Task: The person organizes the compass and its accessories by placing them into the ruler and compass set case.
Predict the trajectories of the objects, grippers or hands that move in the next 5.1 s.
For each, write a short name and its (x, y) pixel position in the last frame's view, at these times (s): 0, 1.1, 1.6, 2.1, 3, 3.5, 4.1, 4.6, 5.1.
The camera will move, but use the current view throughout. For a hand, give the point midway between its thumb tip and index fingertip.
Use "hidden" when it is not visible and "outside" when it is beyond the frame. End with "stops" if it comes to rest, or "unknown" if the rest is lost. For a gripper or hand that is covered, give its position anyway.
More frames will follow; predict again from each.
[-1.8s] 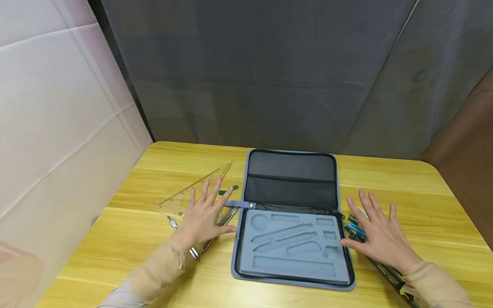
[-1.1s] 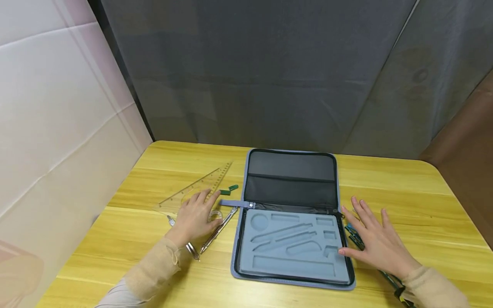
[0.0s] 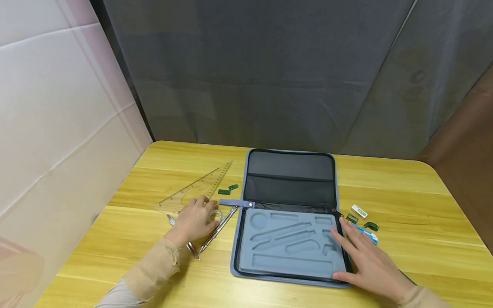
small clear tape roll: (216, 216) (216, 216) (216, 215) (215, 214) (220, 208) (230, 208) (246, 208) (253, 210) (257, 214)
left hand: (208, 211) (211, 214) (211, 214) (210, 212) (213, 204) (225, 204) (240, 204) (247, 207) (252, 211)

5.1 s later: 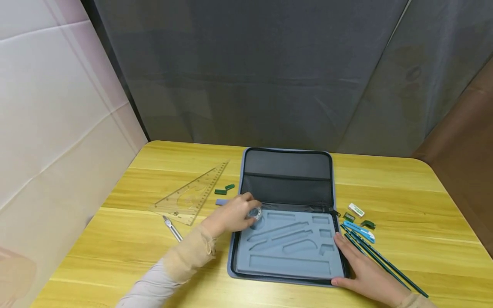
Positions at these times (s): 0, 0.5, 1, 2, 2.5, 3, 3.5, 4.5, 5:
left hand: (249, 211) (251, 214) (252, 217) stops

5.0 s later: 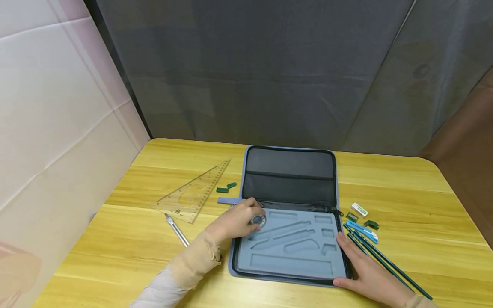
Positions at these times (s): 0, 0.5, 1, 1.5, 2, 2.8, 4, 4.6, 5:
silver drawing compass: (180, 234) (180, 234) (180, 234) (180, 234) (180, 234) (182, 240) (171, 242) stops
left hand: (252, 220) (233, 211) (209, 213) (190, 214) (171, 219) (168, 230) (165, 226) stops

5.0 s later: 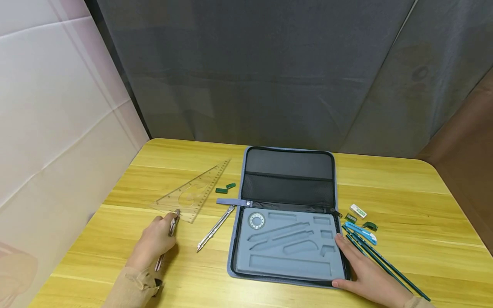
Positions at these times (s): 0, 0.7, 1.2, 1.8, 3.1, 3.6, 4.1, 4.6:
silver drawing compass: (167, 240) (181, 229) (206, 211) (239, 207) (281, 215) (293, 222) (297, 226) (297, 226)
left hand: (164, 225) (175, 218) (195, 215) (225, 211) (265, 218) (275, 223) (280, 228) (280, 230)

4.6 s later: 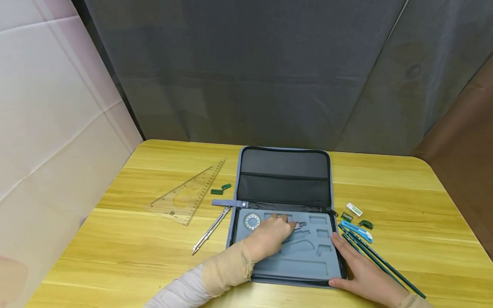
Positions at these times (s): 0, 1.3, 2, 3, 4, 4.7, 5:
silver drawing compass: (293, 227) (293, 227) (293, 227) (292, 227) (292, 228) (276, 231) (276, 231)
left hand: (276, 231) (277, 230) (277, 230) (278, 230) (277, 229) (270, 227) (265, 222)

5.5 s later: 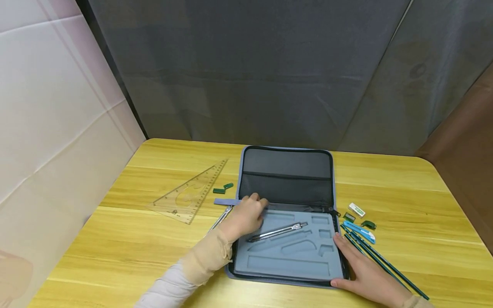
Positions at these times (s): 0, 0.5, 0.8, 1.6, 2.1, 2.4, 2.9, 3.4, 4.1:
small green lead case: (219, 191) (219, 191) (219, 191) (221, 191) (221, 190) (222, 189) (225, 187) (236, 185) (249, 190)
left hand: (253, 209) (233, 192) (224, 191) (211, 191) (212, 191) (212, 192) (216, 189) (228, 185) (237, 191)

